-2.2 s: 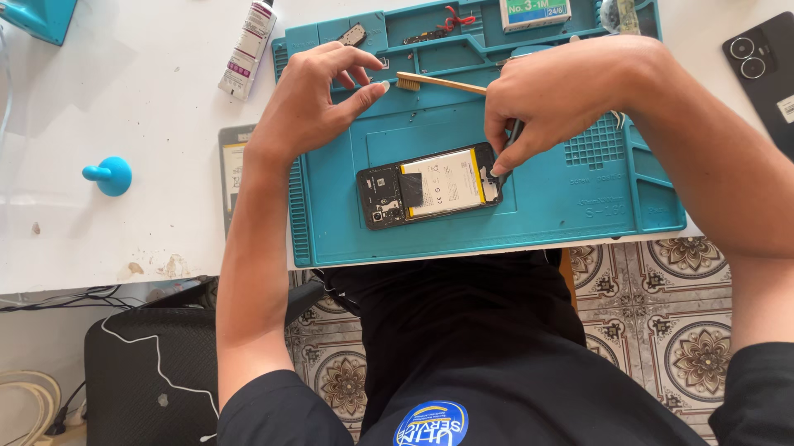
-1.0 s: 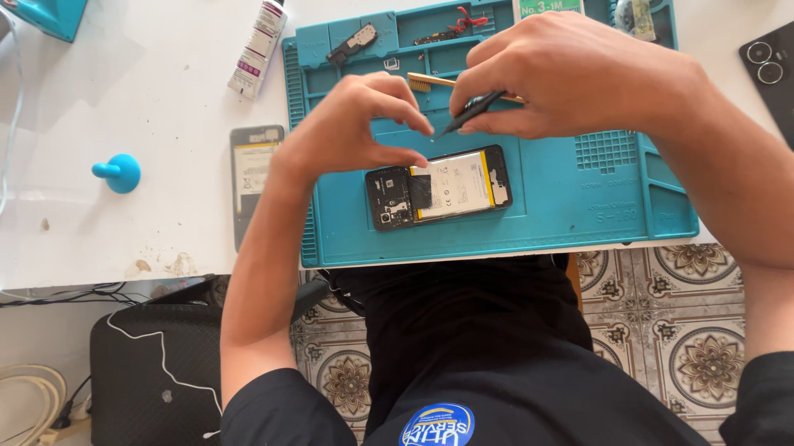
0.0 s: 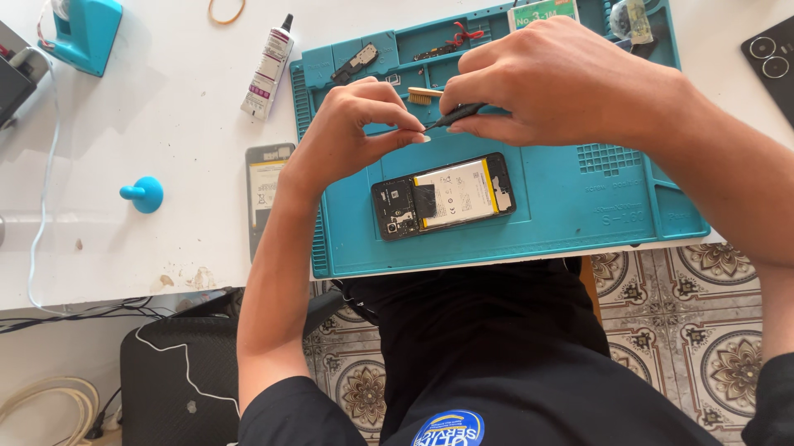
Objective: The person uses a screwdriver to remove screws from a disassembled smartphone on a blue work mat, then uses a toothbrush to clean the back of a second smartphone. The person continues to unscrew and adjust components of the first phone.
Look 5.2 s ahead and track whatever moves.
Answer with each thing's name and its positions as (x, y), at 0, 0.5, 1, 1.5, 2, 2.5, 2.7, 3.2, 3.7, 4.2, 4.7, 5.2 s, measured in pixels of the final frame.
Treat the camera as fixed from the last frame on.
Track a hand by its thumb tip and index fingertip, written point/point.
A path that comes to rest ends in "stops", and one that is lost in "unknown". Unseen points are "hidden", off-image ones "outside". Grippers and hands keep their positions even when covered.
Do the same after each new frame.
dark precision screwdriver: (459, 114) (454, 119) (454, 121) (452, 121) (451, 123) (507, 153) (519, 169) (516, 172) hidden hidden hidden hidden
left hand: (423, 144)/(421, 133) (421, 148)/(418, 135) (420, 151)/(418, 138) (421, 152)/(417, 139) (422, 152)/(417, 141) (418, 129)/(416, 100) (419, 135)/(414, 106) (415, 131)/(412, 104) (418, 132)/(412, 104) (416, 128)/(414, 100) (410, 129)/(411, 108) (423, 116)/(429, 105)
right hand: (464, 134)/(455, 111) (458, 137)/(450, 116) (457, 140)/(447, 118) (456, 140)/(448, 120) (454, 142)/(448, 121) (512, 177)/(517, 154) (523, 189)/(534, 169) (518, 193)/(539, 170) (545, 213)/(537, 207) (548, 219)/(544, 215) (518, 225)/(514, 215) (548, 219)/(542, 213)

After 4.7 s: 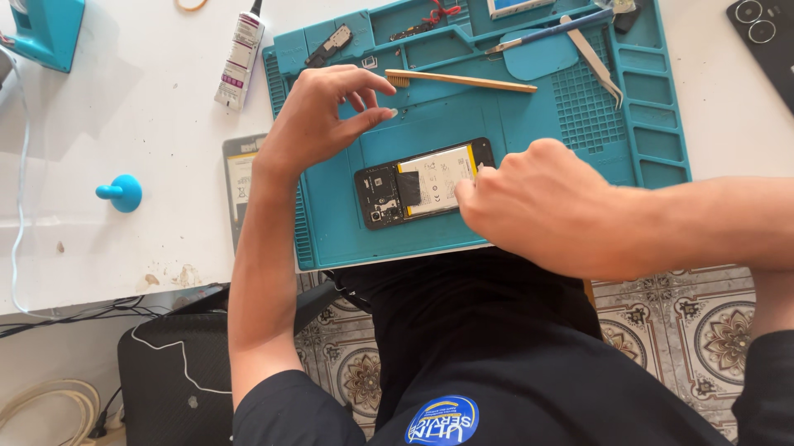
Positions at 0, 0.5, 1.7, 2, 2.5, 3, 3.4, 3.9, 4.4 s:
dark precision screwdriver: hidden hidden hidden (461, 118) (436, 100) (436, 101) (440, 100) (471, 97) (404, 123)
left hand: (393, 113)/(393, 92) (407, 100)/(412, 88) (385, 50)/(372, 65) (411, 76)/(408, 102) (411, 83)/(408, 110) (413, 82)/(410, 111) (421, 86)/(421, 106) (410, 70)/(432, 93) (397, 49)/(391, 79)
right hand: (505, 208)/(501, 198) (536, 200)/(530, 194) (553, 184)/(544, 181) (506, 138)/(508, 119) (470, 119)/(458, 96) (472, 119)/(464, 98) (473, 118)/(453, 92) (468, 117)/(465, 88) (423, 127)/(420, 120)

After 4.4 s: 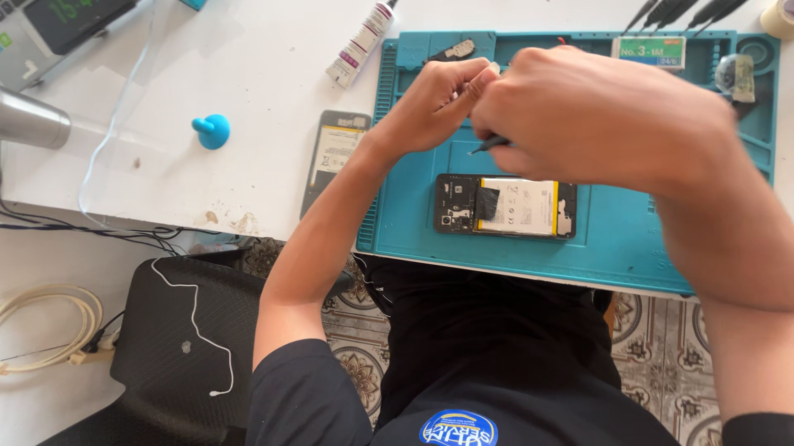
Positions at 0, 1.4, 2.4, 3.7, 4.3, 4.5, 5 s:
left hand: (500, 74)/(481, 100) (506, 105)/(495, 101) (503, 102)/(493, 95) (500, 106)/(490, 95) (491, 105)/(479, 97) (495, 107)/(485, 98) (474, 117)/(488, 98)
right hand: (513, 152)/(508, 144) (466, 169)/(465, 170) (454, 164)/(452, 164) (449, 167)/(446, 171) (454, 164)/(449, 161) (459, 164)/(453, 163) (451, 173)/(458, 163)

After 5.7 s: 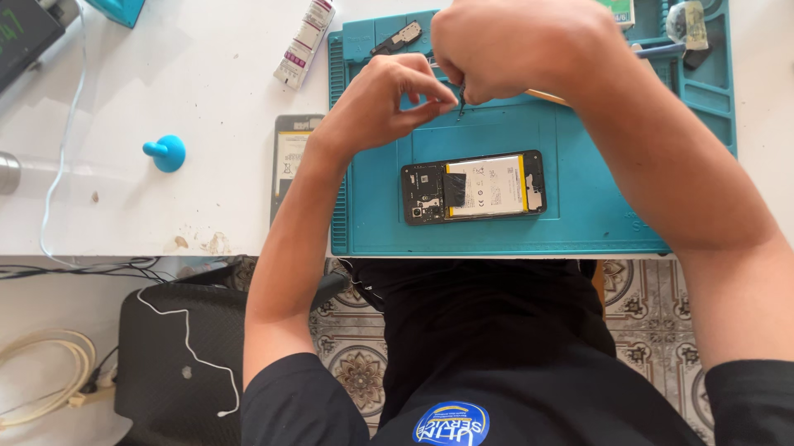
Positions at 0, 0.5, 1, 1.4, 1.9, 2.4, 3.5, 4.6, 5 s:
dark precision screwdriver: (462, 95) (462, 110) (462, 97) (444, 103) (434, 121) (421, 173) stops
left hand: (446, 111)/(454, 104) (424, 128)/(458, 121) (426, 127)/(452, 123) (414, 107)/(428, 117) (427, 113)/(436, 103) (434, 128)/(448, 86) (434, 119)/(445, 88) stops
right hand: (491, 100)/(480, 87) (484, 103)/(466, 87) (483, 97)/(469, 83) (465, 97)/(449, 96) (443, 136)/(425, 113) (434, 192)/(422, 184) (428, 191)/(417, 184) stops

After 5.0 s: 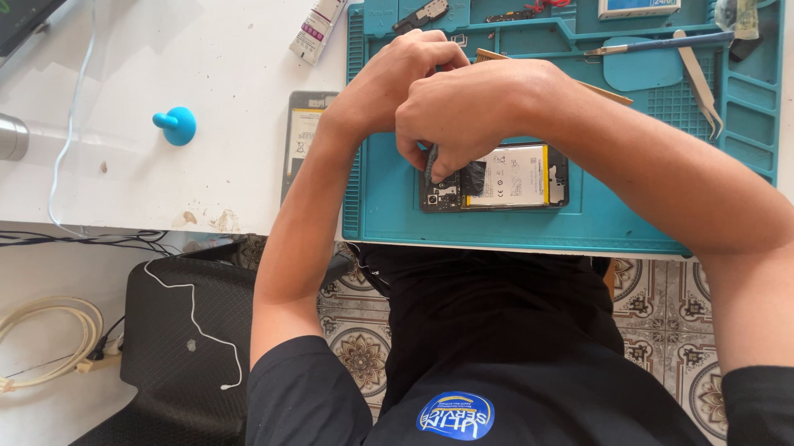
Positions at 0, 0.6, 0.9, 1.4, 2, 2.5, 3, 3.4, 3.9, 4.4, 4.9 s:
dark precision screwdriver: (432, 161) (425, 180) (426, 176) hidden hidden hidden hidden hidden hidden hidden hidden
left hand: (456, 99)/(468, 71) (443, 87)/(465, 75) (443, 96)/(463, 77) (442, 83)/(462, 76) (441, 81)/(461, 74) (439, 82)/(459, 75) (443, 81)/(465, 74) stops
right hand: (441, 177)/(432, 170) (448, 179)/(452, 171) (447, 174)/(442, 172) (432, 189)/(438, 187) (435, 196)/(436, 197) (430, 219)/(425, 211) (449, 210)/(444, 209) (419, 213)/(420, 209) (434, 213)/(437, 214) (445, 216)/(445, 216) (436, 211)/(434, 208)

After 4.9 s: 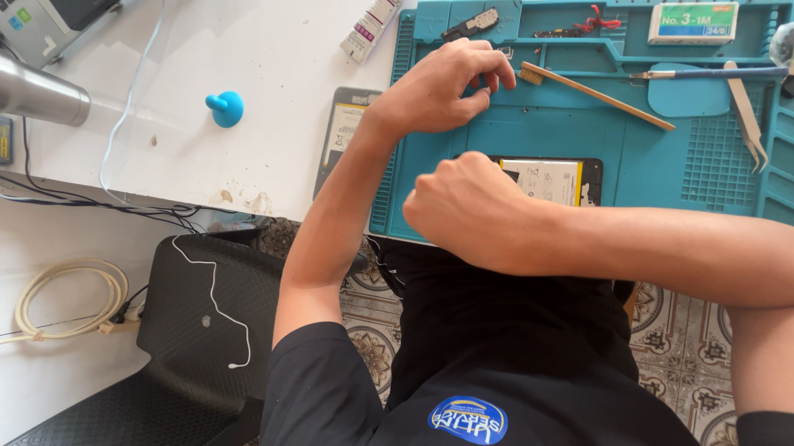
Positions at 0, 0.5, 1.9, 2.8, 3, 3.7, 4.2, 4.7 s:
dark precision screwdriver: hidden hidden (529, 91) (525, 102) (524, 104) (527, 109) (639, 141) (652, 155)
left hand: (486, 94)/(510, 86) (487, 93)/(511, 86) (497, 107)/(508, 99) (474, 112)/(510, 112) (475, 110)/(508, 112) (477, 111)/(508, 113) stops
right hand: (459, 218)/(458, 214) (470, 221)/(473, 220) (540, 109)/(545, 91) (541, 104)/(538, 75) (541, 114)/(537, 90) (530, 111)/(534, 70) (606, 177)/(629, 166) (623, 168)/(636, 171)

